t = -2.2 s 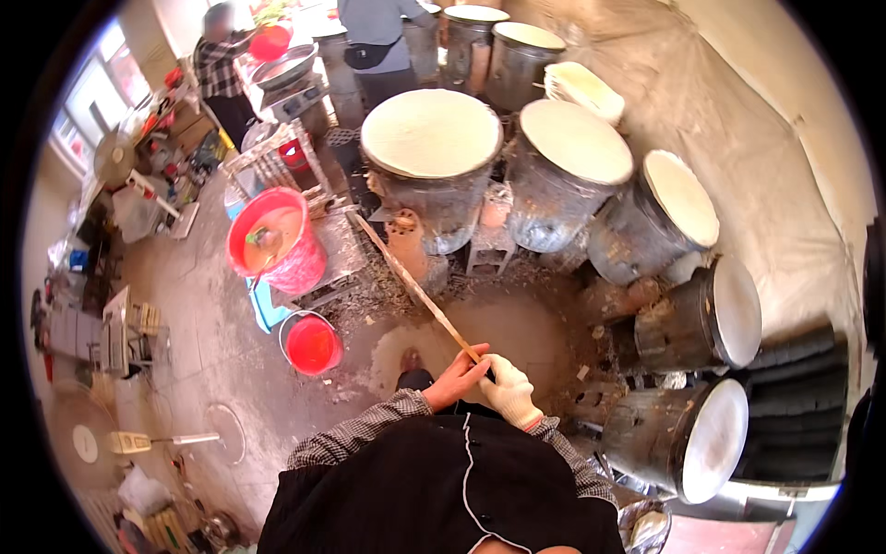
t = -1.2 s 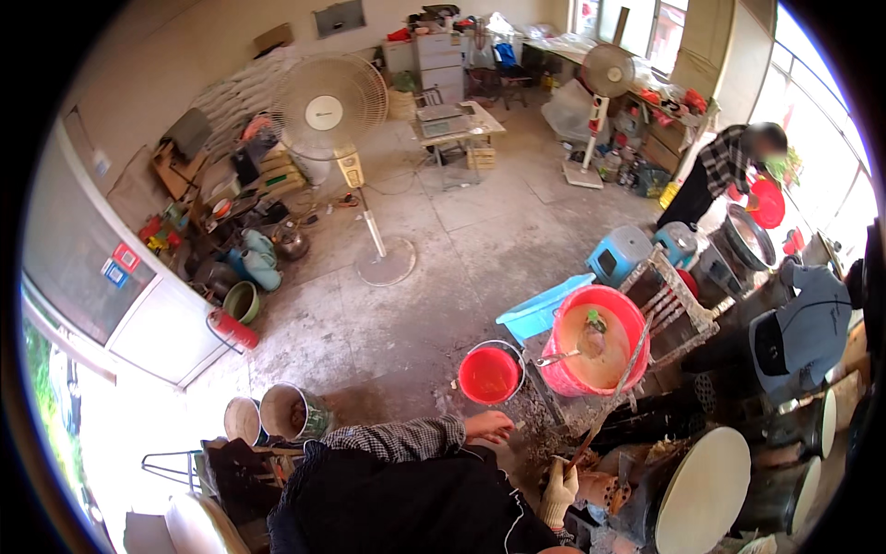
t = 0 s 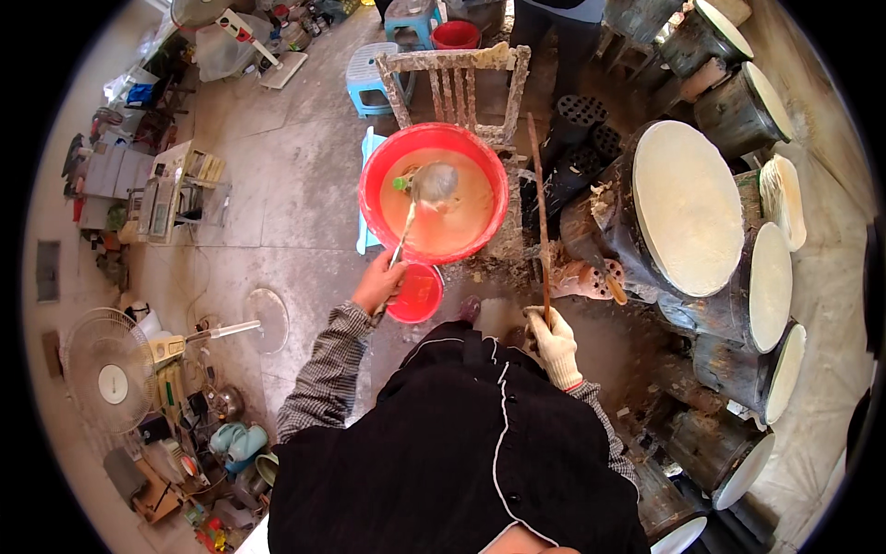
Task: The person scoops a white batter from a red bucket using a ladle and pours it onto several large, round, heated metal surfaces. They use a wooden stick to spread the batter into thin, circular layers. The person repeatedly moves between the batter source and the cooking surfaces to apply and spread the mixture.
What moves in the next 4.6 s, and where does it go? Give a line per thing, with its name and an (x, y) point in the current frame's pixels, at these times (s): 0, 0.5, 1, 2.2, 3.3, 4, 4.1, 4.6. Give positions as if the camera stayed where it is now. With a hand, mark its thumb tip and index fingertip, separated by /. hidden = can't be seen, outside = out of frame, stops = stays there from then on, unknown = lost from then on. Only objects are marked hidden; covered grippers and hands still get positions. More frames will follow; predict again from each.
long flat wooden spreading stick: (541, 229) (524, 267) (500, 260) (475, 250) (469, 239) (472, 241) (476, 245) (499, 251)
metal ladle: (411, 219) (392, 211) (408, 225) (403, 236) (411, 236) (408, 234) (401, 233) (398, 209)
left hand: (407, 262)/(406, 262) (378, 249)/(371, 244) (404, 251)/(400, 262) (397, 241)/(395, 247) (407, 250)/(411, 253) (409, 251)/(414, 260) (407, 253)/(411, 266) (390, 252)/(380, 249)
right hand: (532, 313)/(527, 312) (521, 322)/(520, 316) (528, 315)/(535, 290) (519, 285)/(517, 271) (525, 279)/(521, 258) (527, 281)/(525, 261) (532, 284)/(528, 263) (552, 300)/(551, 282)

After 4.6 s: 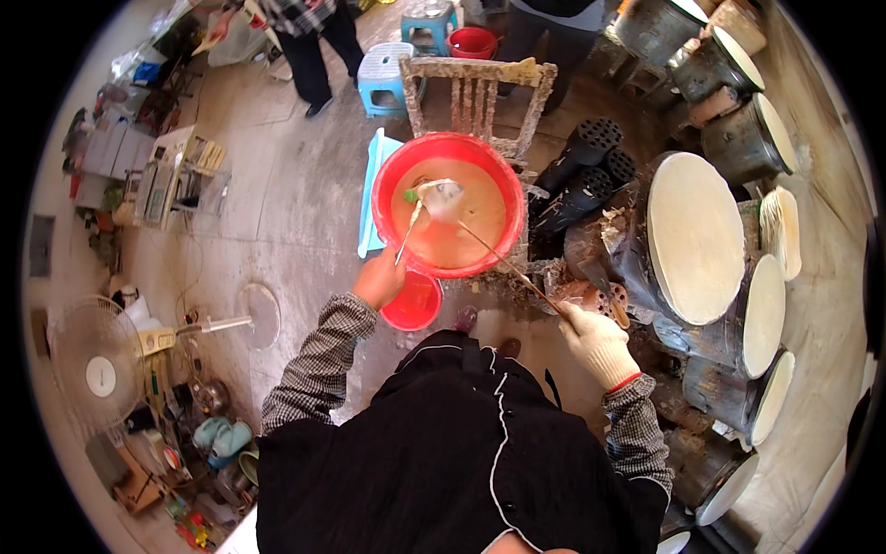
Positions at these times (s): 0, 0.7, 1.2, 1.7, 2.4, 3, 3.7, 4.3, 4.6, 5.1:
long flat wooden spreading stick: (515, 271) (500, 254) (481, 264) (479, 277) (545, 251) (513, 264) (624, 279) (716, 443) (712, 490) (720, 520)
metal ladle: (414, 220) (414, 233) (414, 242) (422, 251) (382, 209) (404, 223) (544, 224) (760, 426) (757, 477) (749, 510)
left hand: (402, 262)/(391, 259) (406, 275)/(399, 271) (412, 266)/(410, 271) (425, 254)/(418, 259) (357, 237)/(366, 262) (377, 234)/(383, 248) (494, 231)/(504, 257) (763, 412)/(755, 425) (763, 468)/(759, 473) (749, 506)/(746, 503)
right hand: (564, 323)/(564, 305) (536, 298)/(539, 291) (527, 293)/(530, 289) (512, 313)/(517, 306) (600, 349)/(598, 318) (554, 333)/(560, 305) (614, 372)/(625, 355) (680, 473)/(683, 464) (680, 505)/(680, 501) (697, 518)/(695, 523)

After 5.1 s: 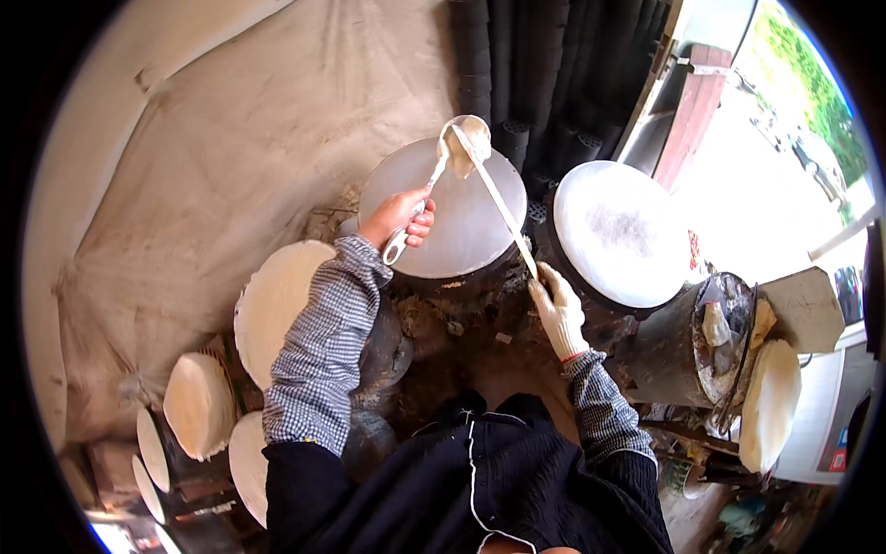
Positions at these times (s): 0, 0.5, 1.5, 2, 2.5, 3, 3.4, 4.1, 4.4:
long flat wooden spreading stick: (498, 202) (508, 211) (502, 193) (480, 189) (483, 180) (468, 178) (457, 179) (450, 172) (444, 185)
metal ladle: (435, 177) (444, 173) (422, 168) (415, 175) (400, 169) (387, 175) (382, 183) (357, 188) (341, 197)
left hand: (431, 188)/(432, 209) (440, 188)/(438, 202) (424, 199)/(414, 213) (413, 212)/(405, 223) (397, 207)/(399, 221) (381, 203)/(393, 220) (372, 212)/(390, 228) (344, 229)/(362, 239) (331, 247)/(350, 260)
right hand: (534, 285)/(542, 266) (526, 264)/(530, 250) (522, 248)/(527, 233) (499, 234)/(505, 222) (502, 232)/(506, 223) (492, 222)/(492, 215) (485, 214)/(483, 212) (489, 204)/(486, 200) (501, 209)/(494, 206)

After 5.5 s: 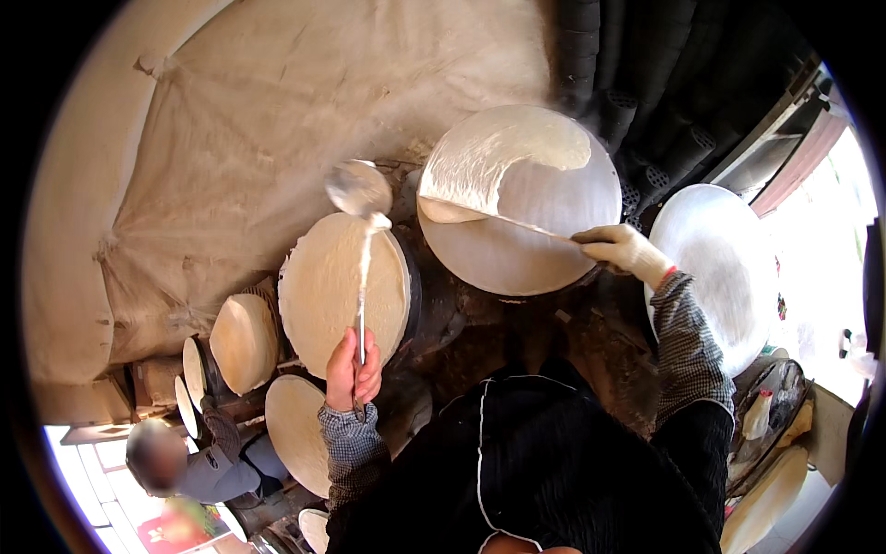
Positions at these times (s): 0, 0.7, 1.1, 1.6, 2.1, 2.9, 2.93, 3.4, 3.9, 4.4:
long flat wooden spreading stick: (512, 222) (504, 231) (506, 233) (517, 255) (470, 258) (514, 274) (519, 266) (536, 263) (495, 279) (558, 278)
metal ladle: (364, 263) (359, 280) (357, 298) (365, 323) (353, 330) (344, 353) (346, 353) (320, 334) (393, 331) (400, 320)
left hand: (346, 322)/(369, 341) (340, 343)/(360, 362) (345, 356)/(365, 372) (354, 380)/(373, 396) (338, 384)/(351, 405) (330, 394)/(345, 415) (331, 394)/(346, 415) (322, 383)/(334, 407) (368, 369)/(378, 389) (374, 359)/(384, 382)
right hand: (587, 244)/(579, 237) (582, 251)/(573, 244) (585, 246)/(576, 239) (599, 268)/(592, 257) (477, 321)/(475, 321) (514, 337)/(516, 320) (517, 335)/(520, 320) (535, 334)/(536, 317) (531, 350)/(535, 332) (580, 342)/(582, 325)

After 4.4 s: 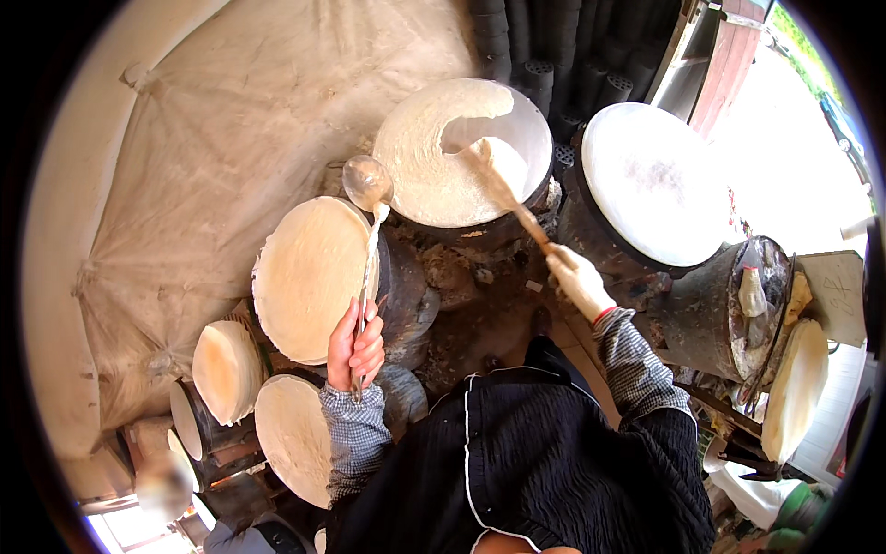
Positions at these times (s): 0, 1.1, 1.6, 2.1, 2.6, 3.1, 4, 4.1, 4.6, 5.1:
long flat wooden spreading stick: (512, 205) (512, 194) (536, 156) (531, 143) (528, 142) (480, 186) (489, 166) (494, 168) (473, 187) (476, 133)
metal ladle: (372, 249) (386, 229) (400, 229) (411, 227) (375, 209) (370, 219) (383, 206) (384, 204) (424, 190) (391, 175)
left hand: (352, 297)/(366, 316) (362, 277)/(375, 295) (374, 278)/(387, 295) (386, 276)/(401, 294) (357, 273)/(378, 292) (349, 267)/(373, 285) (363, 251)/(386, 264) (366, 249)/(387, 262) (439, 213)/(442, 224) (379, 220)/(389, 229)
right hand: (550, 257)/(548, 245) (556, 239)/(553, 230) (553, 213)/(558, 194) (544, 175)/(546, 164) (539, 197)/(541, 185) (512, 239)/(514, 223) (542, 207)/(538, 192) (546, 211)/(543, 195) (499, 246)/(496, 235) (537, 206)/(533, 172)

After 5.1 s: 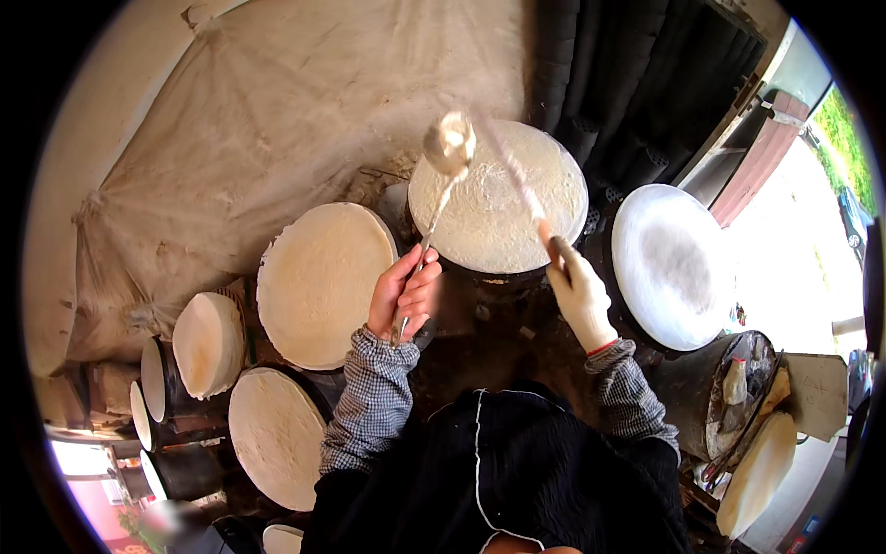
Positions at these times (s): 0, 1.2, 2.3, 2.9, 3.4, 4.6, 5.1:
long flat wooden spreading stick: (523, 187) (326, 451) (388, 538) (439, 521) (489, 544) (473, 539) (395, 544)
metal ladle: (438, 211) (371, 406) (388, 496) (469, 489) (538, 514) (508, 508) (407, 511)
large thin cooked pancake: (327, 285) (327, 285) (286, 207) (741, 335) (796, 477) hidden hidden
stained wiping cloth: (734, 382) (734, 382) (734, 382) (734, 382) (734, 382) (750, 350) (551, 327)
left hand: (415, 251)/(424, 264) (381, 431)/(395, 448) (402, 521)/(411, 525) (451, 513)/(462, 516) (496, 535)/(514, 545) (506, 532)/(519, 534) (414, 535)/(427, 536)
right hand: (563, 272)/(567, 238) (407, 444)/(387, 419) (295, 237)/(308, 201) (826, 367)/(821, 345) unknown

